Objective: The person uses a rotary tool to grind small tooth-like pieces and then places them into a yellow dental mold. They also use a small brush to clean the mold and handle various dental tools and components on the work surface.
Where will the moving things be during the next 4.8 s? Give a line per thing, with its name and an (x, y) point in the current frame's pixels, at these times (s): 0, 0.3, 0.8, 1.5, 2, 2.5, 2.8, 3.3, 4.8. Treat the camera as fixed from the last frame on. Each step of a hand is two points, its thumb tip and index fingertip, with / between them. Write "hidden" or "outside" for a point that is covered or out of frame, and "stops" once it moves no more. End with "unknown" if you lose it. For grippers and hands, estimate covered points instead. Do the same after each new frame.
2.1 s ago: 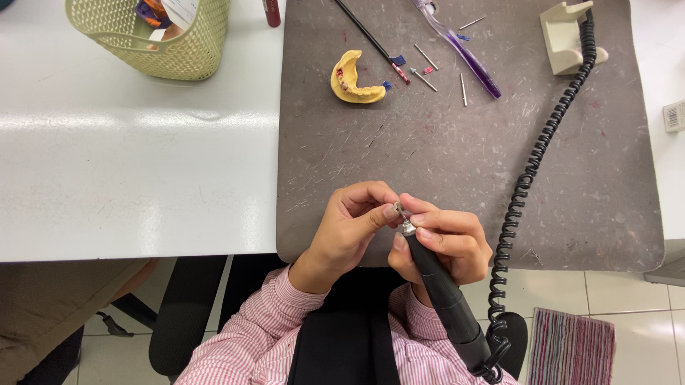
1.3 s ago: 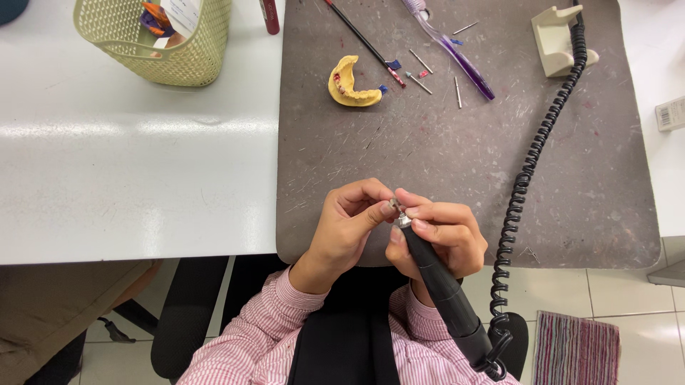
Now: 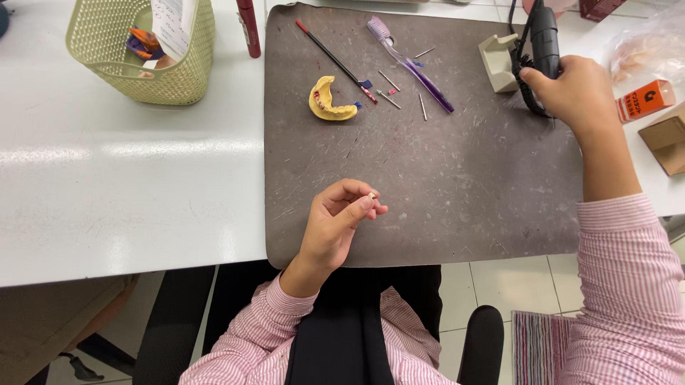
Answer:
black rotary handpiece: (545, 48) (517, 45) (490, 46) stops
small tooth-like piece: (371, 197) (375, 195) (371, 188) (359, 200) (342, 197) (344, 200) (348, 200) (347, 188) (347, 188)
small tooth-like piece: hidden hidden hidden hidden hidden (336, 117) (351, 140) (391, 169) (390, 222)
left hand: (368, 202)/(372, 196) (369, 202)/(374, 196) (368, 194)/(374, 189) (349, 205)/(348, 198) (334, 204)/(333, 197) (335, 208)/(334, 201) (339, 206)/(339, 199) (327, 185)/(334, 162) (386, 229)/(387, 218)
right hand: (529, 77)/(552, 87) (518, 75)/(543, 57) outside outside (318, 119)/(328, 104) (345, 126)/(340, 113) (360, 146)/(352, 132) (396, 179)/(395, 163) (391, 227)/(398, 217)

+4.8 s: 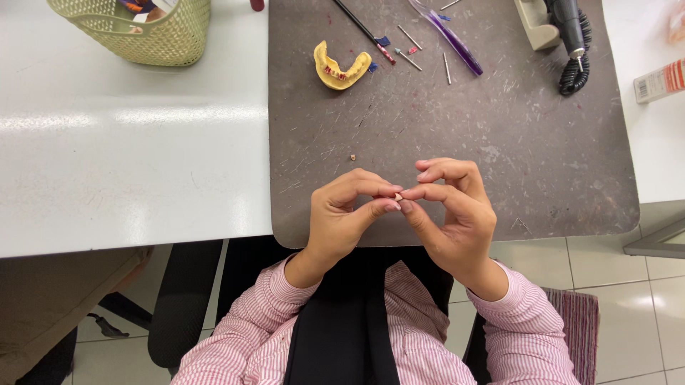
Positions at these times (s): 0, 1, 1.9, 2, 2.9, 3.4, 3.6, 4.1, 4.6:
black rotary handpiece: (567, 17) (557, 11) (579, 236) (517, 236) (447, 236) (457, 225) stops
small tooth-like piece: (398, 197) (372, 198) (381, 196) (377, 197) (392, 200) stops
left hand: (393, 205)/(394, 193) (368, 201)/(369, 198) (375, 199)/(379, 198) (374, 198)/(377, 198) (388, 204)/(389, 198) (391, 205)/(392, 196) (391, 206)/(392, 197) (390, 205)/(391, 201) (389, 207)/(391, 204)
right hand: (398, 203)/(407, 192) (547, 47)/(590, 32) (534, 221)/(515, 198) (468, 222)/(458, 193) (402, 224)/(423, 216) stops

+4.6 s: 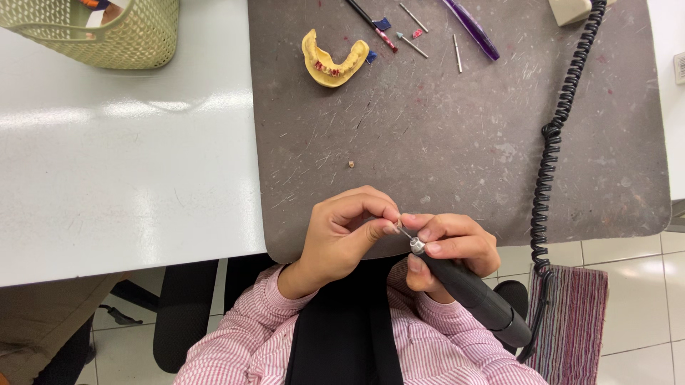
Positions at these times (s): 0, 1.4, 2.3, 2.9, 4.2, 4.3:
right hand: (411, 251)/(433, 240) (410, 245)/(436, 237) (422, 240)/(444, 232) (410, 248)/(436, 241) stops

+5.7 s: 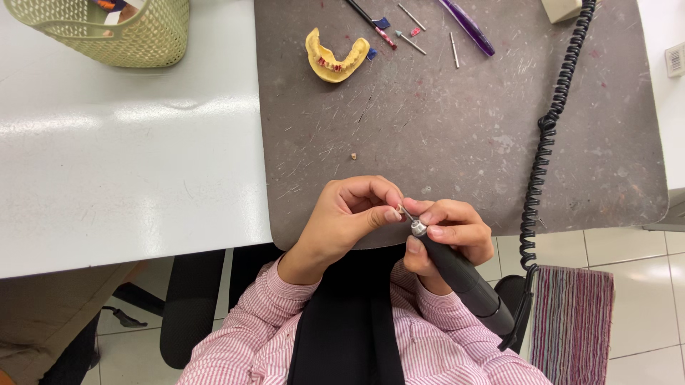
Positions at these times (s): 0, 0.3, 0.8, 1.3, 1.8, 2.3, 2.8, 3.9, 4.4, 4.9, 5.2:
black rotary handpiece: (466, 280) (463, 282) (460, 280) (462, 282) (470, 278) (474, 287) outside outside stops
small tooth-like piece: (399, 210) (398, 210) (398, 207) (398, 210) (397, 207) (397, 206) (402, 204) (409, 211) (400, 193) (374, 169) (377, 174)
left hand: (395, 213)/(398, 210) (394, 213)/(397, 209) (395, 211)/(399, 207) (395, 212)/(397, 207) (394, 211)/(398, 207) (395, 212)/(398, 208) (396, 206)/(399, 203) (403, 214)/(405, 209) (392, 196)/(399, 192) (367, 173)/(377, 168) (368, 178)/(379, 175)
right hand: (409, 233)/(438, 227) (407, 235)/(436, 230) (405, 233)/(436, 227) (405, 232)/(436, 225) (411, 231)/(439, 223) (419, 231)/(443, 224) (647, 14)/(665, 20) outside outside outside (412, 194)/(411, 173)

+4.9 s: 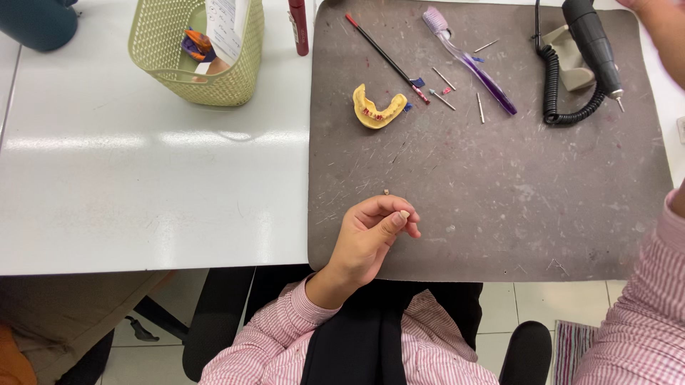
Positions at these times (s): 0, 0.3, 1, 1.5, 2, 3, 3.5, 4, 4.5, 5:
small tooth-like piece: (385, 191) (385, 191) (385, 191) (385, 191) (385, 191) (385, 191) (385, 191) (384, 198) (385, 166) (387, 134)
small tooth-like piece: (405, 214) (407, 219) (385, 203) (393, 204) (380, 122) (377, 124) (379, 128) (379, 128) (379, 128) hidden
left hand: (399, 217)/(408, 213) (400, 221)/(410, 219) (379, 205)/(389, 206) (383, 207)/(401, 205) (397, 230)/(391, 235) (368, 201)/(381, 232) (354, 201)/(368, 217) (354, 213)/(362, 192) (256, 149)/(287, 148) (372, 150)/(345, 84)
right hand: (598, 19)/(613, 3) (442, 235)/(443, 217) (401, 224)/(398, 210) (405, 213)/(399, 197) (384, 122)/(386, 112) (390, 126)/(382, 118) (451, 141)/(454, 156) (389, 210)/(391, 201) (406, 152)/(396, 139) (404, 90)/(390, 81)

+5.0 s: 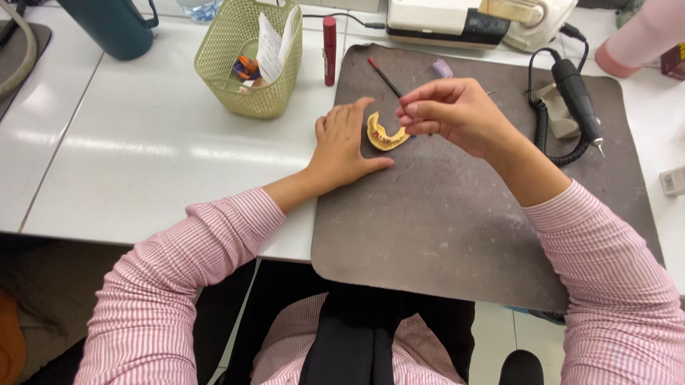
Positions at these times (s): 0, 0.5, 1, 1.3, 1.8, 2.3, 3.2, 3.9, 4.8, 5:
small tooth-like piece: (400, 147) (403, 123) (394, 138) (396, 139) (393, 137) (392, 134) (391, 128) (395, 133) (394, 128) (391, 129)
left hand: (386, 163)/(368, 104) (388, 147)/(383, 106) (391, 151)/(384, 112) (392, 154)/(386, 113) (392, 154)/(389, 113) (391, 153)/(385, 114) (391, 146)/(379, 113) (389, 150)/(383, 123) (386, 144)/(384, 127) (382, 146)/(389, 114)
right hand: (417, 107)/(405, 100) (412, 124)/(404, 116) (404, 139)/(400, 134) (404, 143)/(401, 134) (403, 144)/(399, 133) (409, 134)/(402, 125) (410, 135)/(397, 123) (407, 140)/(404, 123) (461, 105)/(467, 97) (455, 104)/(462, 95)

